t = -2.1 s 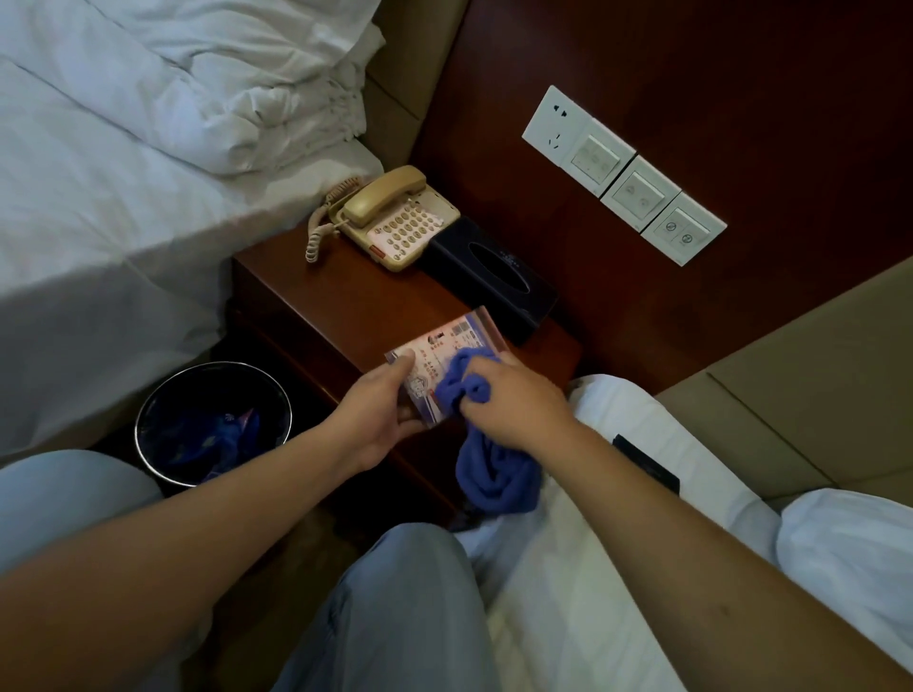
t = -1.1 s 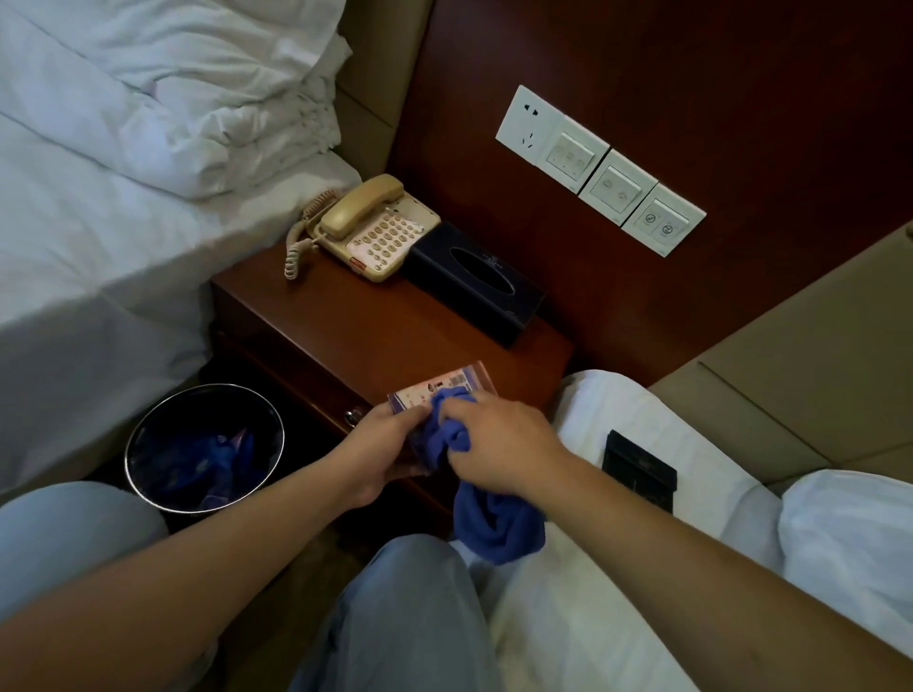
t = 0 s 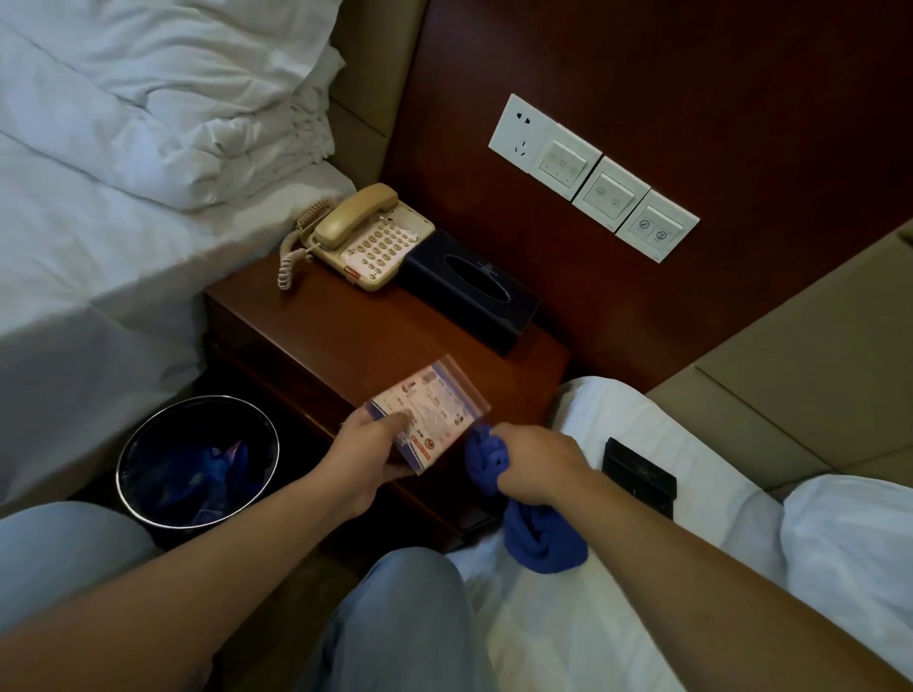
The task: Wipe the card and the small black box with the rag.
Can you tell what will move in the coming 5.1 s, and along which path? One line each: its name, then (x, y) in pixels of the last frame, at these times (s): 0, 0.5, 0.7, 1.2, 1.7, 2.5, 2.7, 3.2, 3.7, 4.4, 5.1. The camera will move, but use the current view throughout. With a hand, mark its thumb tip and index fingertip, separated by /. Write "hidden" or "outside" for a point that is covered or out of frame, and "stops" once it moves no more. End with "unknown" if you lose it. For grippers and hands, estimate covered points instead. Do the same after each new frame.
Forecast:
printed card in clear acrylic stand: (428, 414) (449, 414) (449, 414) (426, 445) (419, 435) (413, 372) (429, 361) (427, 353) (426, 396) (445, 409) (452, 432)
blue rag: (531, 517) (548, 430) (560, 469) (480, 459) (479, 464) (483, 470) (461, 499) (481, 457) (483, 427) (504, 428) (533, 462)
left hand: (409, 414)/(416, 398) (425, 415)/(426, 397) (423, 411)/(425, 394) (435, 431)/(446, 427) (437, 411)/(437, 426) (390, 384)/(409, 379) (394, 374)/(412, 374) (408, 375)/(428, 371) (442, 425)/(452, 389) (434, 431)/(451, 401) (438, 447)/(454, 416)
right hand: (507, 472)/(499, 448) (539, 393)/(516, 370) (548, 433)/(522, 410) (447, 405)/(432, 372) (445, 419)/(429, 378) (454, 420)/(435, 384) (416, 445)/(392, 410) (443, 397)/(432, 373) (458, 369)/(442, 349) (482, 380)/(460, 344) (497, 415)/(490, 396)

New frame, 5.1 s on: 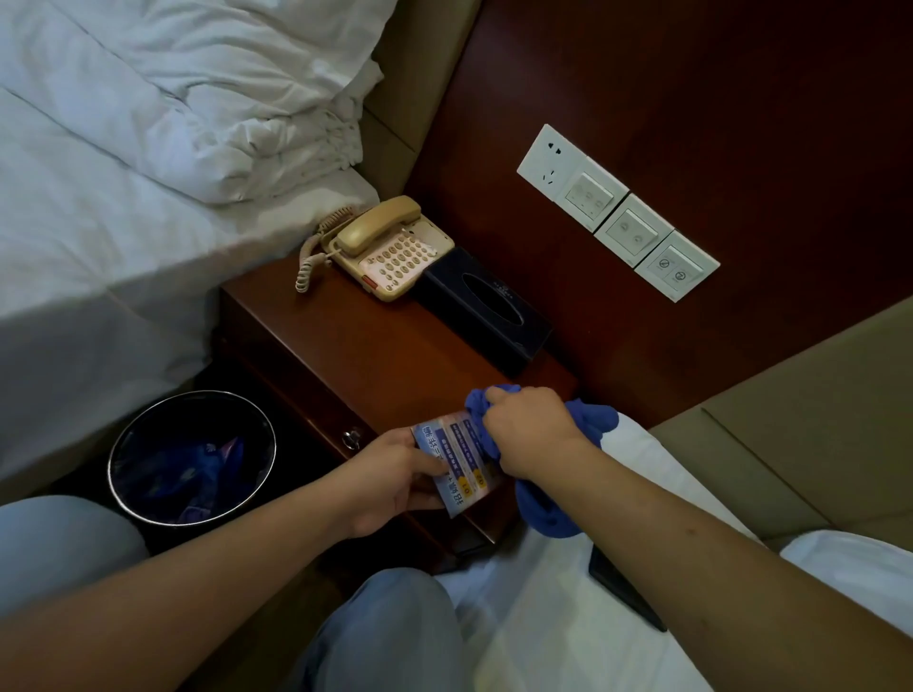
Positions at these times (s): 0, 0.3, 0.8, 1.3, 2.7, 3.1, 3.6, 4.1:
printed card in clear acrylic stand: (462, 457) (463, 461) (458, 417) (460, 422) (617, 364) (584, 358) (581, 347) (581, 347)
blue rag: (539, 494) (554, 512) (588, 466) (552, 462) (647, 512) (624, 492) (661, 511) (786, 640)
small flat black box: (622, 588) (622, 588) (622, 588) (622, 588) (622, 588) (622, 588) (622, 588) (640, 552)
left hand: (446, 470)/(464, 439) (448, 471)/(465, 441) (435, 452)/(439, 416) (432, 438)/(442, 405) (643, 338)/(647, 343) (598, 327)/(605, 336) (608, 386)/(621, 375) (618, 585)/(610, 584)
right hand: (507, 442)/(501, 421) (510, 466)/(507, 442) (559, 419)/(549, 422) (536, 427)/(521, 404) (647, 468)/(642, 463) (618, 448)/(607, 425) (656, 463)/(648, 454) (780, 585)/(769, 570)

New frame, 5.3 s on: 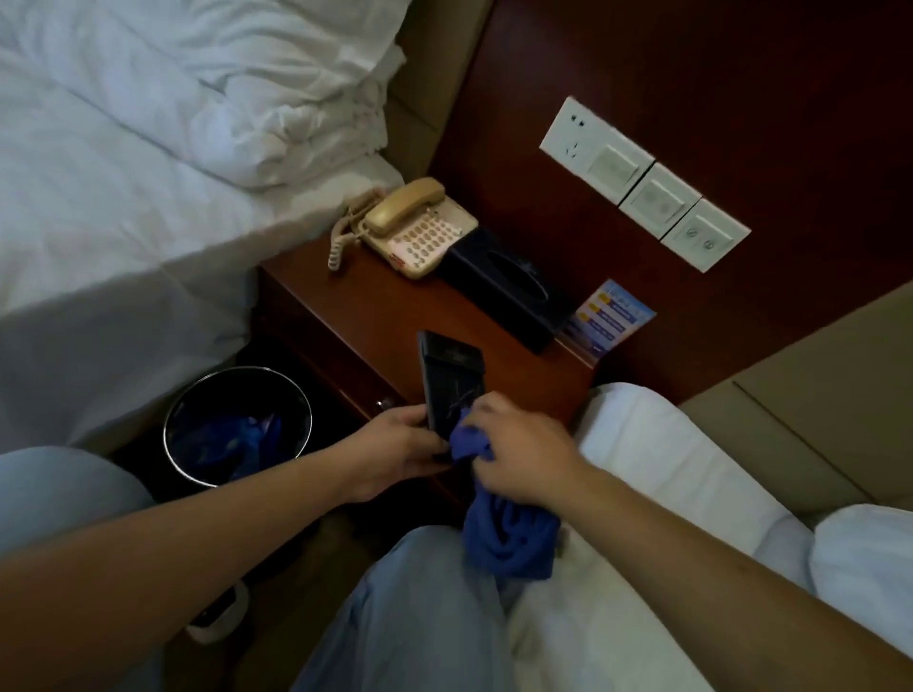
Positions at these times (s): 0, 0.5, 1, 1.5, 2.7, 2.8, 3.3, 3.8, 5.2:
blue rag: (506, 517) (523, 466) (503, 463) (503, 477) (490, 433) (488, 427) (475, 445) (547, 391) (562, 411)
small flat black box: (452, 385) (469, 364) (459, 340) (475, 340) (467, 316) (466, 310) (507, 327) (485, 387) (487, 403)
left hand: (447, 448)/(467, 418) (463, 421)/(481, 388) (456, 409)/(476, 373) (463, 417)/(484, 382) (468, 429)/(486, 399) (465, 423)/(482, 394) (456, 429)/(476, 410) (457, 449)/(487, 367) (457, 431)/(484, 378)
right hand: (478, 454)/(468, 425) (508, 411)/(499, 386) (484, 398)/(472, 372) (473, 409)/(450, 377) (464, 366)/(449, 337) (461, 358)/(447, 330) (444, 375)/(425, 348) (546, 333)/(537, 310) (562, 366)/(562, 368)

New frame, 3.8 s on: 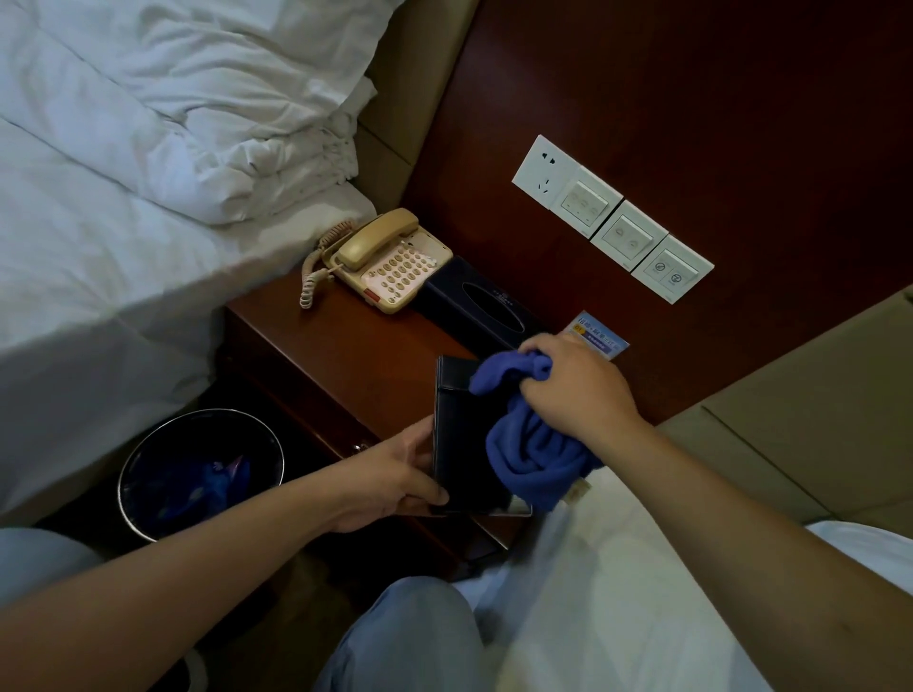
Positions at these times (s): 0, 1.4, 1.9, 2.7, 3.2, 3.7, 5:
blue rag: (534, 437) (548, 454) (562, 472) (558, 471) (510, 527) (495, 486) (428, 525)
small flat black box: (471, 435) (473, 450) (477, 447) (474, 427) (447, 389) (451, 383) (441, 358)
left hand: (445, 505)/(473, 415) (444, 483)/(469, 424) (446, 473)/(468, 421) (447, 461)/(466, 405) (434, 424)/(438, 373) (431, 390)/(436, 384) (413, 360)/(418, 355)
right hand: (530, 377)/(520, 354) (546, 408)/(547, 411) (560, 424)/(572, 427) (553, 425)/(553, 426) (491, 470)/(500, 477) (506, 419)/(498, 426) (408, 462)/(417, 468)

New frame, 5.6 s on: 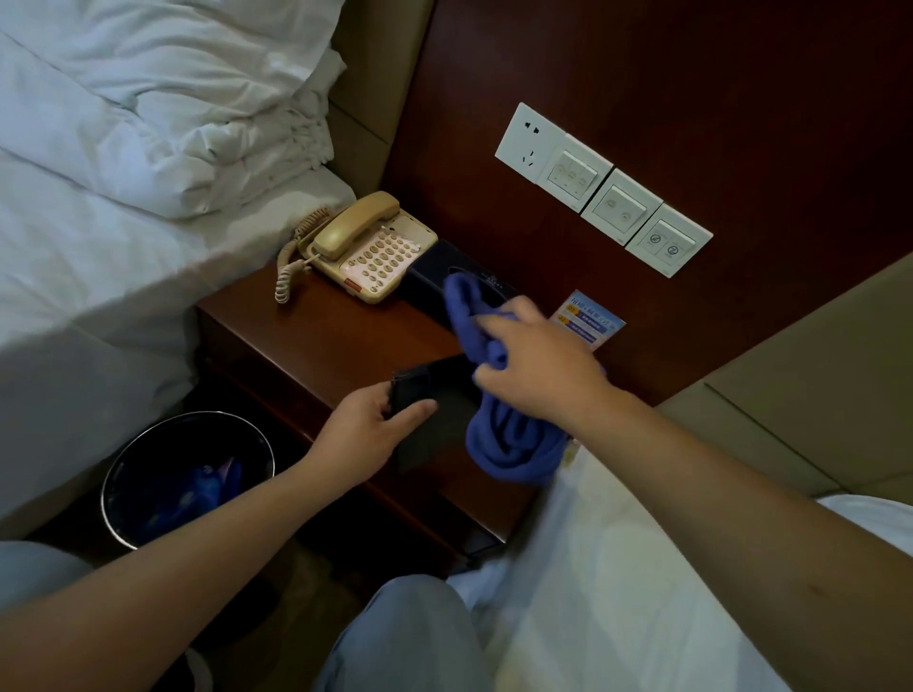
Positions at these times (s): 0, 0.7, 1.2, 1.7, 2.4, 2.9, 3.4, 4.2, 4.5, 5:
blue rag: (508, 419) (508, 430) (462, 508) (476, 500) (505, 421) (437, 476) (530, 446) (626, 604) outside outside
small flat black box: (435, 407) (445, 374) (427, 358) (439, 357) (438, 405) (407, 422) (454, 449) (583, 480) (678, 582) (720, 587)
left hand: (429, 399)/(434, 386) (416, 368)/(405, 394) (383, 374)/(398, 384) (406, 382)/(422, 365) (439, 406)/(455, 390) (431, 439)/(444, 433) (442, 443)/(455, 425) (562, 475)/(552, 447) (677, 561)/(664, 549) (730, 528)/(678, 551)
right hand: (480, 368)/(475, 339) (480, 366)/(490, 349) (395, 457)/(375, 405) (418, 435)/(420, 410) (477, 347)/(482, 338) (411, 392)/(414, 385) (506, 365)/(512, 384) (646, 605)/(659, 611) outside (753, 642)/(754, 648)

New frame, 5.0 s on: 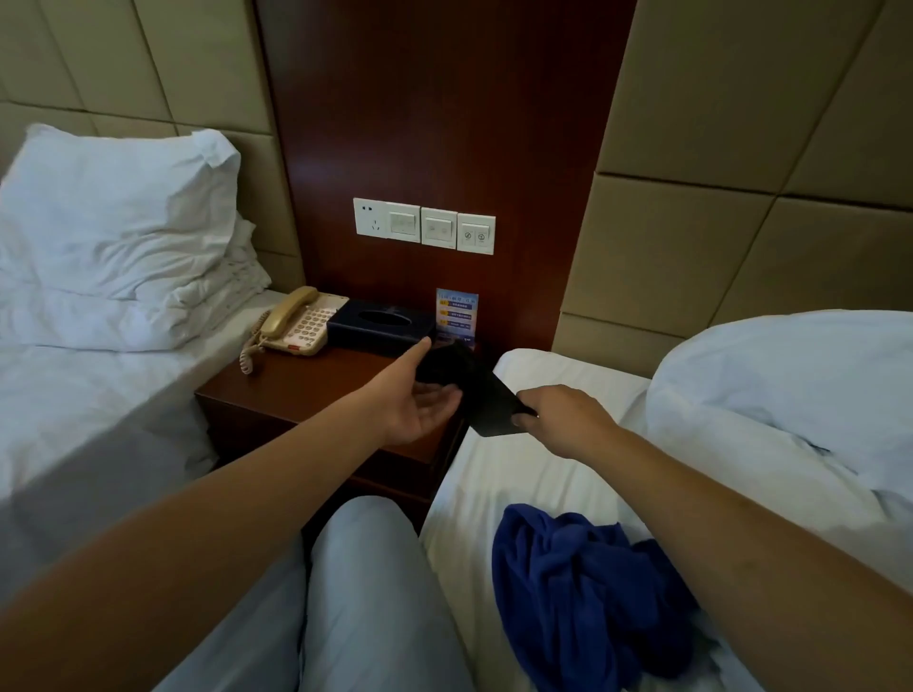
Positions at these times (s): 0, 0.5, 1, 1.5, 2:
small flat black box: (478, 388) (452, 390) (437, 391) (440, 372) (439, 369)
left hand: (438, 343)/(451, 379) (422, 407)/(425, 417) (412, 394)/(409, 403) (412, 382)/(409, 372) (412, 380)/(405, 374)
right hand: (519, 415)/(528, 421) (471, 402)/(468, 414) (457, 409)/(458, 411) (454, 398)/(469, 378) (446, 396)/(463, 380)

